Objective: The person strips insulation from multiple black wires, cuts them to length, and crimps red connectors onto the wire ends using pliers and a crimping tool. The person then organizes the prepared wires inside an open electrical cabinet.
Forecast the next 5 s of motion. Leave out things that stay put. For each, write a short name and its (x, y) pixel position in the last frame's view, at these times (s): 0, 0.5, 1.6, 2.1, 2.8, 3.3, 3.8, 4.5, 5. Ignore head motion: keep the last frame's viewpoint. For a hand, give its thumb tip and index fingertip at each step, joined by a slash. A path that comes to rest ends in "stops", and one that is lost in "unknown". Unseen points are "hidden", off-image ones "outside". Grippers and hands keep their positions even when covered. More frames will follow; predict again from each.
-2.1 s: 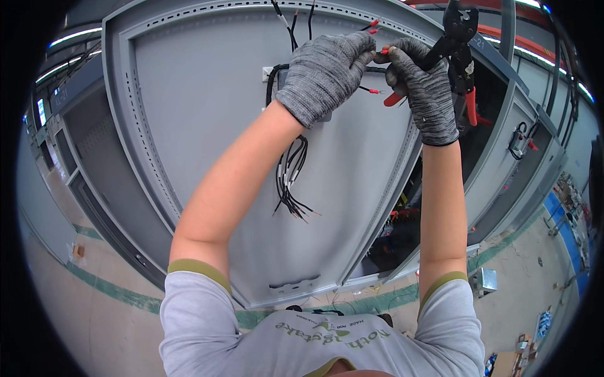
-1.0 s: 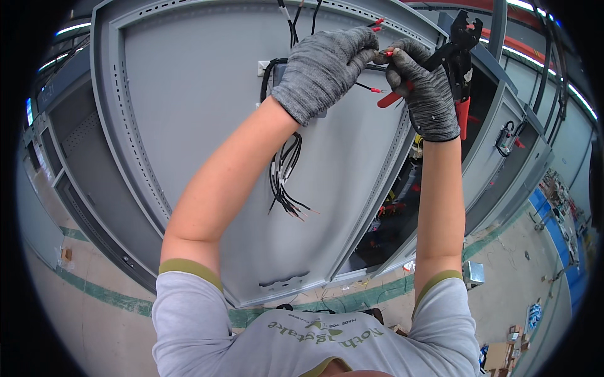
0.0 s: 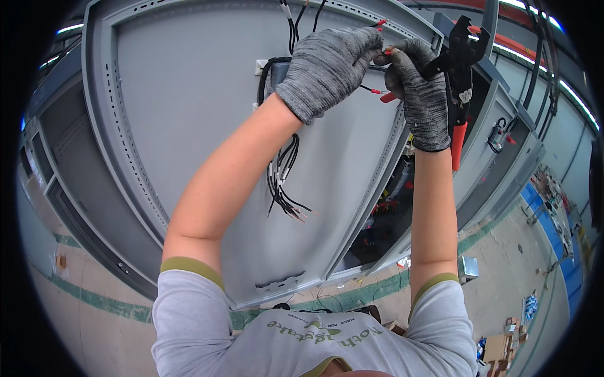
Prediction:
black crimping tool with red handles: (458, 66) (465, 68) (460, 61) (471, 72) (461, 65) (451, 72) (454, 100) (368, 290) (379, 267)
red crimp connector: (388, 52) (391, 55) (395, 62) (403, 53) (392, 51) (389, 52) (384, 47) (386, 39) (379, 38)
black wire: (379, 52) (384, 53) (388, 57) (386, 51) (382, 50) (379, 52) (372, 47) (367, 38) (358, 37)
right hand: (397, 51)/(389, 51) (401, 54)/(393, 55) (400, 57)/(397, 63) (409, 53)/(400, 52) (400, 52)/(393, 50) (397, 51)/(388, 44) (409, 100)/(397, 112) (372, 300)/(368, 289) (375, 291)/(370, 274)

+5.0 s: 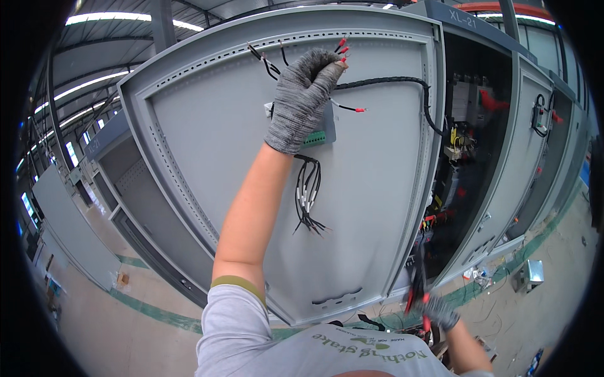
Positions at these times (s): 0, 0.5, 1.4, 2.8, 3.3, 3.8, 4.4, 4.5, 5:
black crimping tool with red handles: (419, 281) (379, 87) (377, 77) (422, 239) (466, 176) (427, 35) (413, 30) (413, 31) (409, 35)
red crimp connector: hidden hidden hidden (401, 262) (437, 192) (344, 74) (349, 71) stops
black wire: (337, 61) (336, 64) (335, 57) hidden (318, 72) stops
black wire: (284, 56) (284, 56) (284, 56) (284, 56) (284, 56) (285, 53) (341, 76) stops
left hand: (344, 67)/(347, 65) (338, 71)/(341, 65) (340, 64)/(342, 57) (373, 248)/(397, 235) (361, 220)/(371, 225) (294, 63)/(289, 55) (336, 82)/(338, 75) (339, 82)/(339, 75) (341, 83)/(341, 73)
right hand: (412, 305)/(411, 288) (408, 126)/(410, 76) (404, 105)/(396, 78) (406, 264)/(409, 254) (444, 192)/(443, 189) (359, 66)/(352, 65) (355, 64)/(352, 64) (356, 65)/(353, 64) (359, 67)/(354, 65)

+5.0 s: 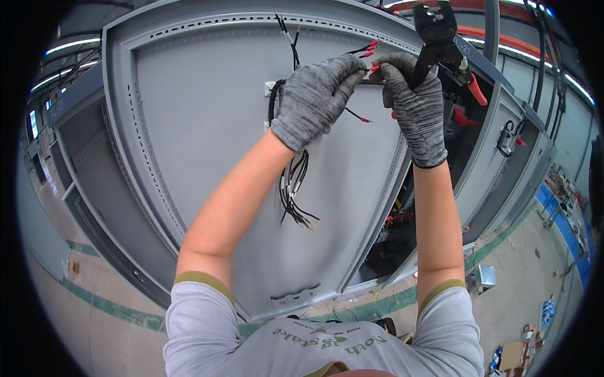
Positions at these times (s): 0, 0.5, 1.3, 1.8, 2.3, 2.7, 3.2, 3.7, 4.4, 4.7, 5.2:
black crimping tool with red handles: (440, 51) (431, 52) (369, 308) (387, 275) (381, 82) (382, 82) (379, 80) (444, 123) (395, 246) (406, 244) (413, 220)
handful of red connectors: hidden hidden hidden hidden hidden hidden hidden hidden (372, 267) (360, 255) (327, 221)
red crimp connector: (375, 68) (371, 71) (374, 54) (364, 54) (361, 54) hidden hidden hidden hidden hidden (330, 45)
red crimp connector: hidden hidden hidden hidden hidden hidden hidden hidden (372, 275) (383, 273) (382, 263)
black wire: (364, 71) (363, 72) (361, 55) (351, 56) (346, 58) (345, 58) (346, 53) hidden hidden hidden (321, 59)
left hand: (357, 76)/(357, 67) (359, 77)/(357, 67) (363, 62)/(361, 64) (354, 62)/(354, 67) (349, 68)/(351, 62) (350, 68)/(351, 61) (346, 60)/(349, 57) (298, 122)/(320, 106) (342, 250)/(367, 241) (353, 258)/(369, 254) (376, 268)/(376, 265)
right hand: (383, 65)/(375, 62) (377, 67)/(372, 63) (377, 318)/(370, 310) (381, 302)/(377, 285) (406, 128)/(416, 80) (414, 117)/(413, 84) (405, 110)/(398, 82) (419, 142)/(417, 139) (374, 282)/(377, 273) (385, 276)/(385, 273) (385, 266)/(385, 261)

